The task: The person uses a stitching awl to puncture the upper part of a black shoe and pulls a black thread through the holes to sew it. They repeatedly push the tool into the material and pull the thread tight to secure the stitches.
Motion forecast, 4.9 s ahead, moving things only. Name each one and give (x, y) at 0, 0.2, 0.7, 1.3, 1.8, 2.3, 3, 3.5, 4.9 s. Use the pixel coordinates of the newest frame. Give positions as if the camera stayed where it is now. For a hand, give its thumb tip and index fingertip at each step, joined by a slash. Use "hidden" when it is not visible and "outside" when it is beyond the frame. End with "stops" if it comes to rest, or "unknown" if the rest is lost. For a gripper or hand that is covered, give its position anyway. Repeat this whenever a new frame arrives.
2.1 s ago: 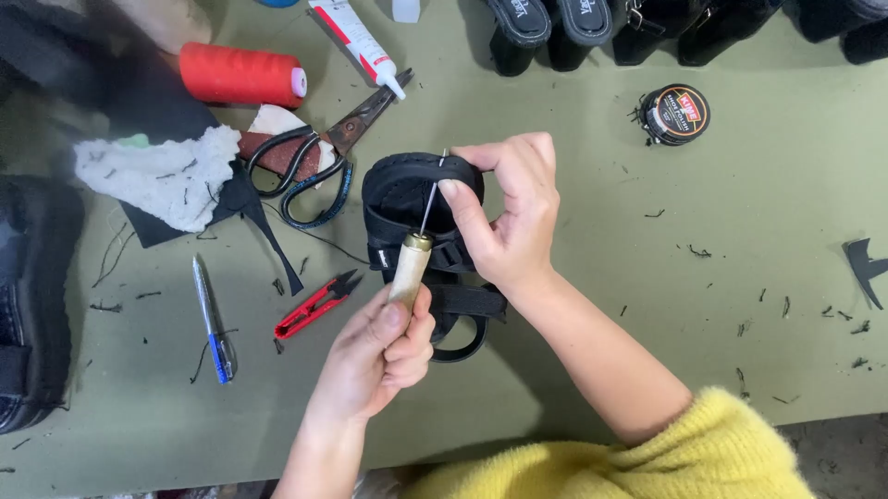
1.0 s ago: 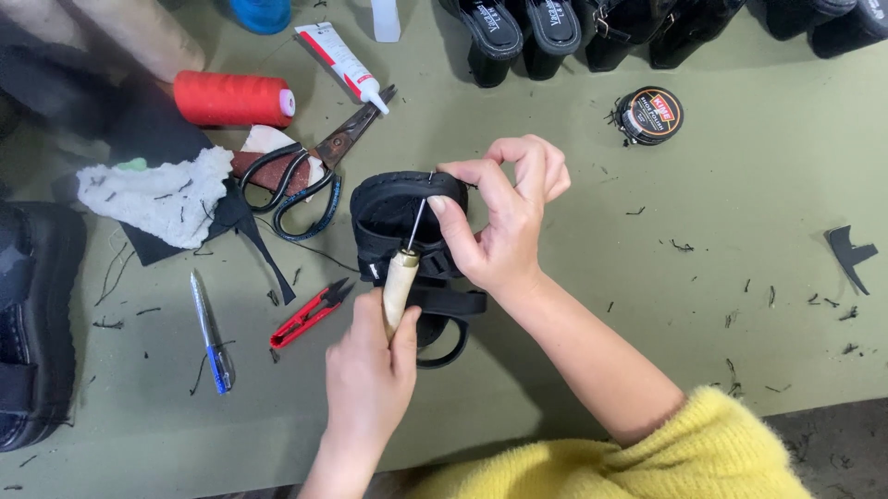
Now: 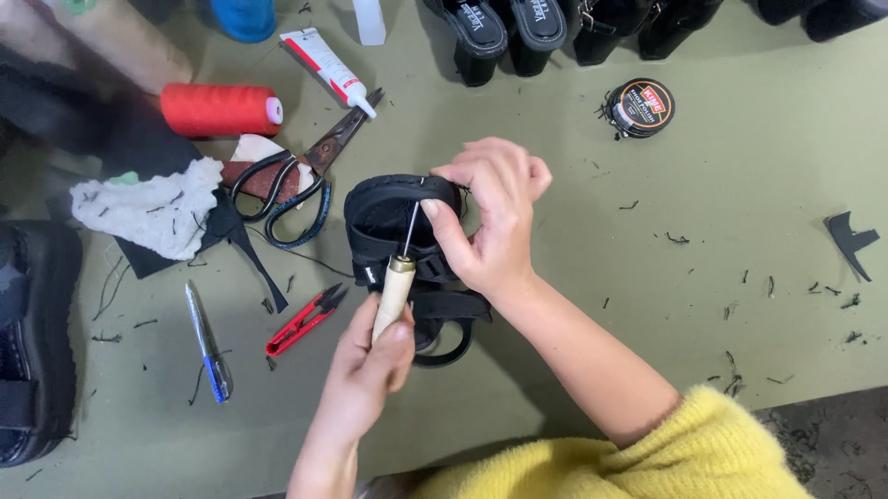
black strapped sandal: (412, 263) (413, 263) (419, 262) (465, 254) (481, 265) (503, 254) stops
wooden-handled stitching awl: (400, 274) (400, 274) (401, 275) (435, 299) (408, 296) (488, 250) (452, 251) (367, 270) hidden
black thread strand: hidden hidden hidden (540, 203) (547, 192) (563, 197) (535, 198) (538, 187) (543, 190)
left hand: (408, 327)/(413, 327) (410, 326)/(415, 326) (401, 329)/(417, 328) (442, 341)/(422, 334) (425, 341)/(405, 337) (485, 292)/(465, 276) (464, 285)/(445, 284) (377, 302)/(358, 300) (518, 201)/(502, 217)
right hand: (431, 196)/(437, 186) (429, 195)/(435, 189) (436, 195)/(438, 190) (518, 193)/(555, 162) (524, 217)/(538, 178) (544, 218)/(554, 214) (538, 199)/(540, 200) (543, 192)/(545, 193) (545, 194)/(547, 198)

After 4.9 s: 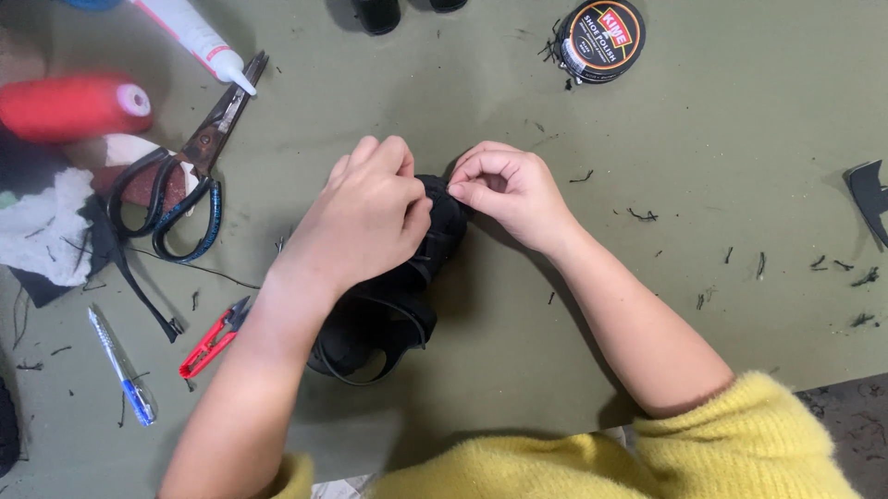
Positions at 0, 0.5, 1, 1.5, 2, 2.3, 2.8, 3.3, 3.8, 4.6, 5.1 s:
black thread strand: (447, 186) (447, 187) (440, 173) (434, 187) (455, 191) (459, 190) (448, 192) (452, 196) (449, 196) (458, 191) (482, 194)
left hand: (415, 204)/(394, 227) (446, 168)/(405, 201) (398, 182)/(405, 194) (405, 187)/(401, 206) (415, 193)/(410, 206) (426, 192)/(416, 206) (415, 196)/(415, 211) (425, 196)/(411, 194) (432, 208)/(420, 201) (407, 198)/(416, 205) (403, 198)/(416, 198)
right hand: (452, 189)/(456, 193) (454, 188)/(455, 190) (451, 188)/(448, 179) (441, 196)/(439, 182) (451, 202)/(447, 178) (451, 203)/(449, 177) (452, 197)/(449, 175) (455, 204)/(450, 173) (454, 204)/(448, 171) (455, 207)/(447, 167) (514, 169)/(499, 149)

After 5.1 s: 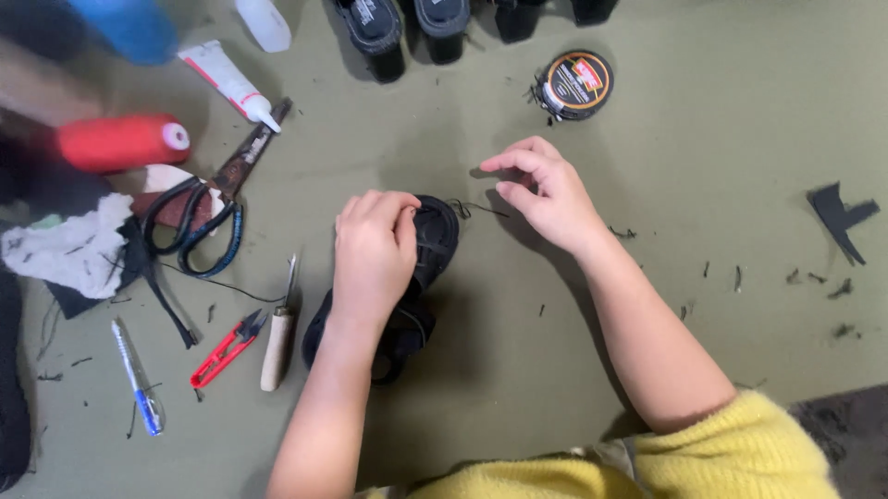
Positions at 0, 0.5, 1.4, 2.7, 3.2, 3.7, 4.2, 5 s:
black thread strand: (475, 208) (457, 205) (468, 206) (501, 192) (467, 210) (495, 175) (515, 172) (536, 164)
left hand: (404, 210)/(417, 210) (395, 214)/(410, 213) (411, 220)/(415, 214) (415, 220)/(404, 229) (403, 221)/(394, 237) (404, 220)/(409, 220) (428, 218)/(427, 230) (420, 222)/(420, 222)
right hand: (503, 187)/(489, 170) (449, 217)/(446, 195) (488, 201)/(494, 214) (593, 122)/(595, 140) (487, 199)/(484, 187) (455, 221)/(454, 212) (463, 226)/(460, 219) (457, 249)/(455, 208)

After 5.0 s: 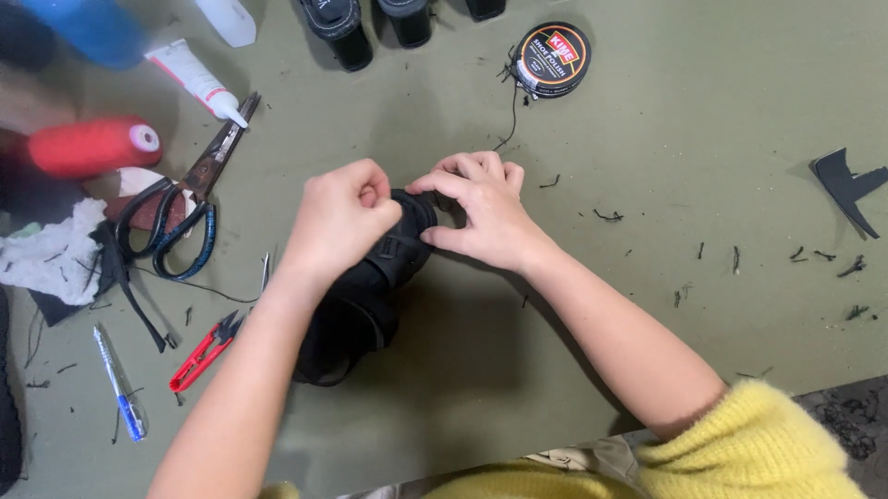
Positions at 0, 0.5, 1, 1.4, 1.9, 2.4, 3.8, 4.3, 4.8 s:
black strapped sandal: (364, 284) (375, 310) (371, 295) (360, 290) (357, 296) (352, 293) stops
black thread strand: (499, 144) (494, 145) (501, 141) (492, 142) (487, 143) (481, 142) (451, 175) (470, 145) (470, 145)
black thread strand: (211, 290) (211, 290) (211, 290) (211, 290) (211, 290) (211, 290) (205, 289) (259, 271) (349, 241)
left hand: (381, 211)/(381, 211) (409, 203)/(411, 211) (398, 204)/(414, 195) (387, 196)/(384, 199) (381, 204)/(381, 207) (387, 204)/(381, 207) (123, 288)/(109, 267) (265, 290)/(281, 274) (315, 251)/(326, 251)
right hand: (421, 238)/(417, 195) (417, 240)/(422, 200) (427, 229)/(415, 181) (416, 231)/(411, 168) (410, 228)/(409, 178) (406, 234)/(408, 177) (434, 200)/(423, 184) (398, 250)/(385, 174) (430, 235)/(416, 232)

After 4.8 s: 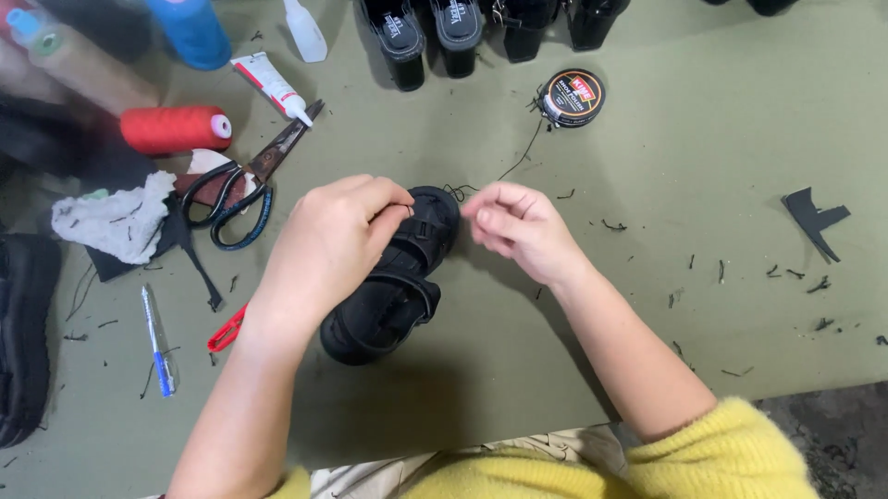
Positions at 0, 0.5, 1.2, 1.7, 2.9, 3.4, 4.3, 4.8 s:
black thread strand: (413, 211) (397, 169) (393, 151) (362, 176) (441, 186) (375, 159) (335, 145) (337, 145)
left hand: (397, 207)/(405, 208) (361, 142)/(367, 140) (309, 142)/(310, 140) (353, 137)/(361, 136) (434, 192)/(441, 174) (327, 120)/(330, 119) (404, 187)/(403, 191) (406, 188)/(404, 195)
right hand: (477, 214)/(464, 213) (436, 225)/(439, 227) (487, 170)/(479, 180) (454, 164)/(442, 169) (442, 191)/(446, 194) (438, 180)/(438, 177) (431, 200)/(431, 191) (432, 201)/(433, 191)

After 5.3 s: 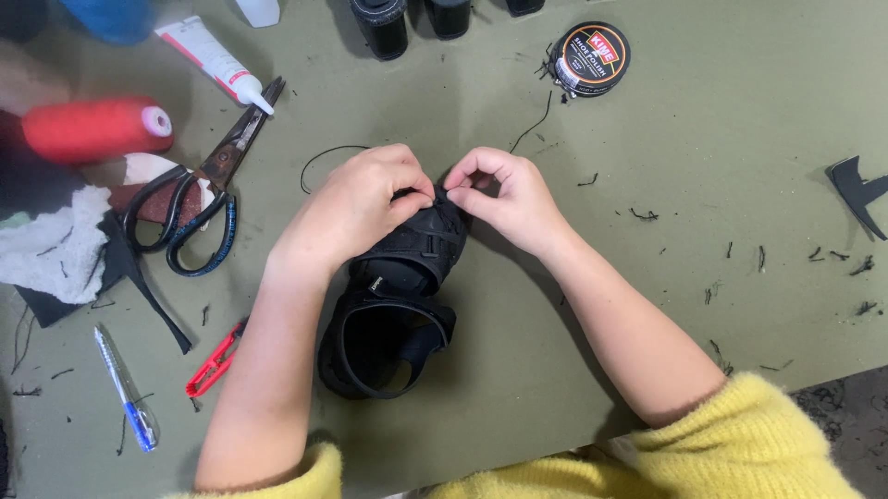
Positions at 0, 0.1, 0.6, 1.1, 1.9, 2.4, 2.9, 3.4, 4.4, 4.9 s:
black strapped sandal: (393, 291) (393, 291) (393, 291) (406, 292) (436, 332) (437, 334) (439, 332) (438, 330) (442, 321) (438, 316)
black thread strand: (522, 137) (522, 137) (522, 137) (522, 137) (522, 137) (522, 137) (522, 137) (454, 197) (464, 211) (472, 203)
black thread strand: (326, 151) (326, 151) (328, 151) (497, 233) (561, 282) (562, 281) (549, 271) stops
left hand: (420, 199)/(418, 204) (423, 200)/(417, 205) (434, 203)/(433, 199) (413, 331)/(355, 252) (395, 386)/(380, 296) (397, 384)/(381, 296) (393, 388)/(384, 296) (425, 363)/(370, 290) (495, 319)/(457, 286) (490, 305)/(453, 278)
right hand: (450, 197)/(450, 189) (457, 195)/(457, 191) (457, 206)/(463, 203) (586, 252)/(601, 256) (687, 315)/(697, 321) (685, 319)/(695, 323) (634, 243)/(619, 254) (412, 196)/(431, 203) (456, 201)/(492, 185) (463, 184)/(506, 175)

